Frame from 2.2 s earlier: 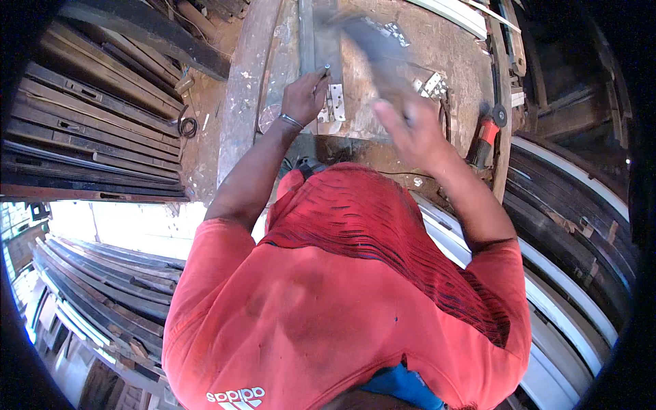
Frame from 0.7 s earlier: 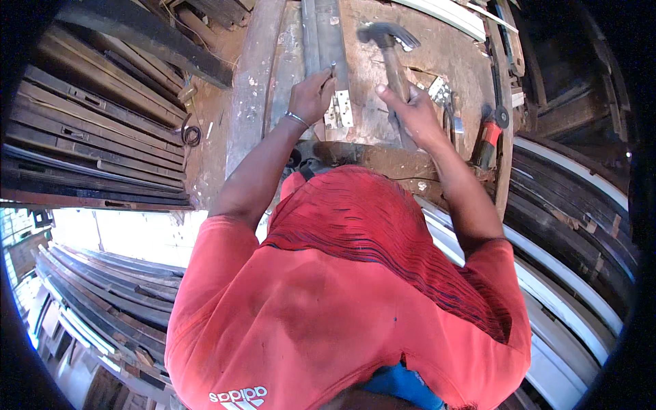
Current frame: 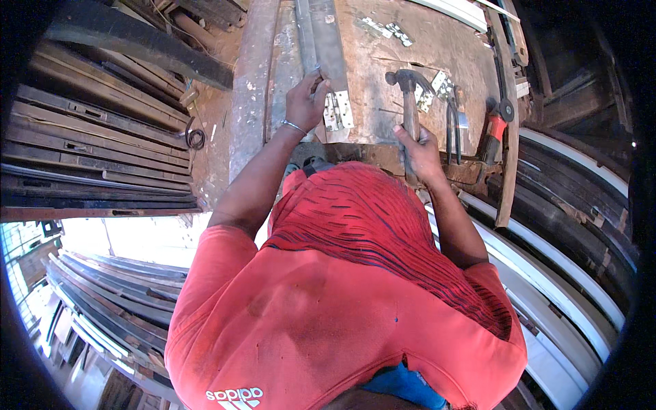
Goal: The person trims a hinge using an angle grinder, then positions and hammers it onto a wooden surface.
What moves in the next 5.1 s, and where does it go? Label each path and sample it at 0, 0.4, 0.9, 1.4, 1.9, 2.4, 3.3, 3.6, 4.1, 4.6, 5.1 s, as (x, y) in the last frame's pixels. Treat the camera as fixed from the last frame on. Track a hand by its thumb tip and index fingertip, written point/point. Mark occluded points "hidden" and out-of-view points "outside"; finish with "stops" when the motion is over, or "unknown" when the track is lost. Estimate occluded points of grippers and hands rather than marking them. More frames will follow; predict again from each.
claw hammer with wooden handle: (410, 111) (408, 101) (367, 67) (474, 100) (449, 238) (398, 237) (402, 205) (412, 211) (402, 225) (390, 180) (411, 134)
large thick nail punch: (318, 76) (322, 80) (335, 73) (340, 118) (346, 167) hidden hidden hidden hidden hidden (317, 86)
left hand: (328, 84)/(322, 77) (328, 85)/(325, 78) (333, 89)/(332, 78) (314, 112)/(311, 103) (359, 170)/(360, 165) (326, 218)/(321, 213) (335, 227)/(331, 228) (342, 228)/(338, 229) (383, 251)/(391, 243) (304, 145)/(302, 141) (310, 76)/(309, 66)
right hand: (396, 129)/(400, 136) (396, 126)/(402, 134) (389, 93)/(393, 100) (452, 117)/(453, 122) (436, 237)/(432, 244) (388, 244)/(393, 245) (398, 212)/(403, 211) (408, 218)/(414, 214) (400, 230)/(396, 228) (377, 193)/(381, 193) (399, 153)/(405, 147)

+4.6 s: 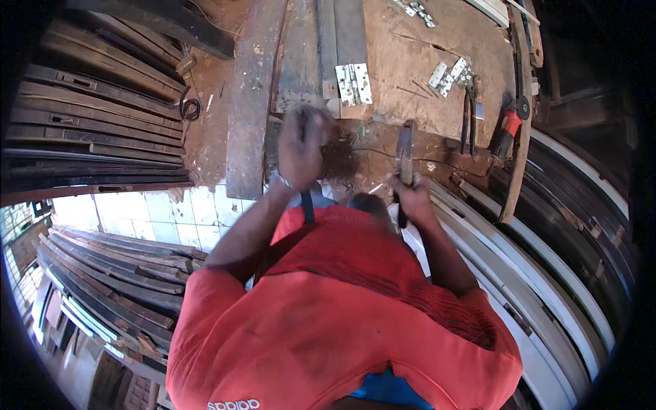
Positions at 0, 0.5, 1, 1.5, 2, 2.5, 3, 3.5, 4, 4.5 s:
claw hammer with wooden handle: (404, 164) (435, 117) (438, 103) (442, 93) (404, 43) (441, 32) (490, 19) (408, 60) (421, 45) (417, 83)
large thick nail punch: hidden (335, 55) (333, 42) (335, 45) (354, 45) (350, 50) (348, 52) (347, 55) (342, 46) (353, 76)
left hand: (317, 118)/(315, 113) (328, 43)/(328, 32) (342, 46)/(341, 35) (344, 49)/(341, 39) (353, 54)/(353, 44) (352, 60)/(350, 49) (352, 59)/(351, 50) (350, 60)/(350, 51) (349, 56)/(348, 46) (359, 116)/(372, 108)
right hand: (390, 177)/(393, 177) (419, 137)/(425, 131) (423, 127)/(427, 121) (426, 118)/(431, 107) (398, 57)/(404, 59) (423, 29)/(431, 50) (485, 30)/(453, 13) (403, 86)/(412, 83) (408, 68)/(416, 74) (411, 98)/(423, 93)

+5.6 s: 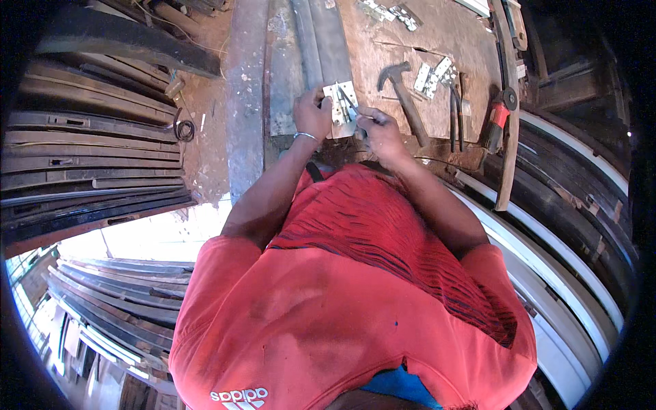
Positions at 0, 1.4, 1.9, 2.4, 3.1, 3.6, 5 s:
white metal butt hinge: (341, 102) (289, 117) (269, 140) (259, 164) (289, 135) (301, 122) (337, 96)
large thick nail punch: (347, 99) (298, 73) (327, 57) (351, 46) (411, 49) hidden (384, 96)
left hand: (328, 102)/(326, 91) (277, 104)/(284, 105) (254, 133)/(257, 124) (244, 162)/(246, 151) (270, 149)/(267, 135) (291, 143)/(286, 123) (330, 94)/(321, 84)
right hand: (362, 118)/(355, 115) (299, 92)/(296, 101) (279, 37)/(279, 41) (343, 54)/(336, 49) (413, 54)/(413, 56) (492, 87)/(488, 89) (396, 102)/(393, 93)

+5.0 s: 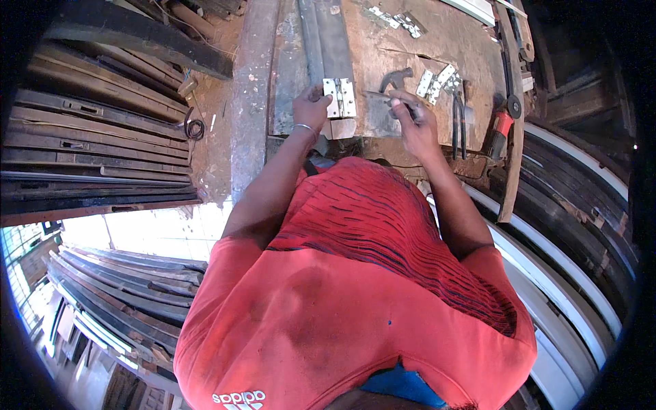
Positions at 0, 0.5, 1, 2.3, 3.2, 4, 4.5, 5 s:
claw hammer with wooden handle: (398, 86) (398, 86) (403, 97) (412, 88) (389, 78) (400, 101) (414, 92) (418, 100)
large thick nail punch: (383, 97) (341, 73) (321, 66) (331, 70) (335, 69) (324, 94) (327, 110) (331, 125)
left hand: (333, 96)/(324, 86) (340, 91)/(339, 74) (332, 80)/(324, 72) (335, 80)/(330, 74) (337, 82)/(335, 74) (329, 97)/(332, 88) (335, 113)/(342, 102) (334, 108)/(339, 98)
right hand: (394, 103)/(392, 94) (340, 74)/(340, 61) (405, 122)/(414, 107) (408, 113)/(406, 107) (394, 99)/(399, 101) (401, 121)/(405, 110) (418, 101)/(429, 89) (346, 91)/(348, 87)

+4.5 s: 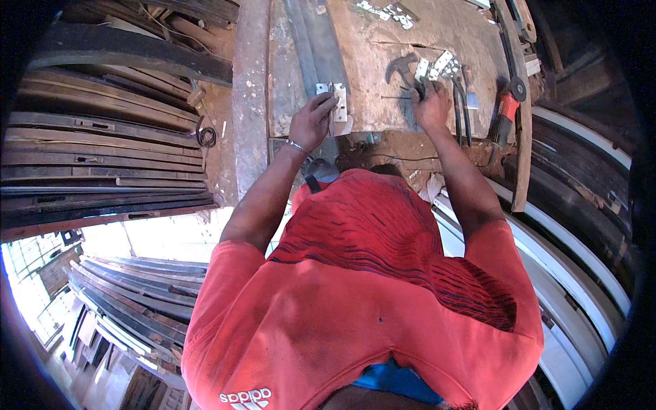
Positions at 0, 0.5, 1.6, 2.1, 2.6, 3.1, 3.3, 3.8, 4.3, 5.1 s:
claw hammer with wooden handle: (410, 82) (415, 90) (415, 90) (415, 90) (415, 90) (415, 90) (413, 85) (379, 66) stops
white metal butt hinge: (332, 101) (333, 102) (332, 122) (330, 122) (336, 125) (363, 124) (349, 123) (313, 101) (404, 86) (330, 98)
large thick nail punch: (323, 109) (328, 123) (300, 98) (287, 113) (303, 131) (328, 125) (309, 123) (285, 111) (295, 109) (312, 105)
thin nail: (390, 98) (390, 98) (390, 98) (390, 98) (390, 98) (390, 98) (390, 98) (390, 98) (388, 92) (384, 81)
left hand: (331, 111)/(337, 99) (329, 107)/(333, 97) (315, 107)/(306, 125) (304, 120)/(307, 130) (320, 135)/(319, 139) (345, 134)/(346, 129) (329, 133)/(330, 126) (309, 116)/(310, 113) (391, 95)/(390, 88) (323, 105)/(324, 99)
right hand: (415, 91)/(425, 78) (342, 89)/(344, 85) (348, 106)/(334, 109) (457, 90)/(455, 91) (480, 99)/(481, 99) (412, 115)/(422, 101) (415, 105)/(425, 92) (403, 105)/(402, 98) (412, 87)/(409, 87) (377, 84)/(380, 62)

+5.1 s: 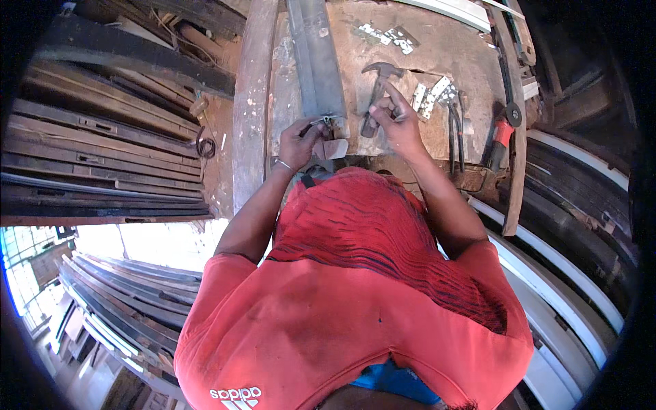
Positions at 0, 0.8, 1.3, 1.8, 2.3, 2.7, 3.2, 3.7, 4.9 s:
claw hammer with wooden handle: (377, 92) (377, 92) (377, 92) (377, 92) (377, 92) (377, 92) (378, 94) (381, 118) (368, 133)
thin nail: (380, 107) (384, 117) (385, 122) (385, 122) hidden hidden hidden hidden hidden
thin nail: hidden (343, 115) (403, 114) (407, 108) (352, 110) (331, 116) hidden hidden hidden
right hand: (373, 110)/(377, 88) (346, 114)/(344, 108) (403, 121)/(407, 117) (403, 120)/(406, 116) (355, 108)/(352, 99) (335, 118)/(333, 107) (365, 112)/(388, 92) (390, 148)/(395, 131) (381, 169)/(387, 143)

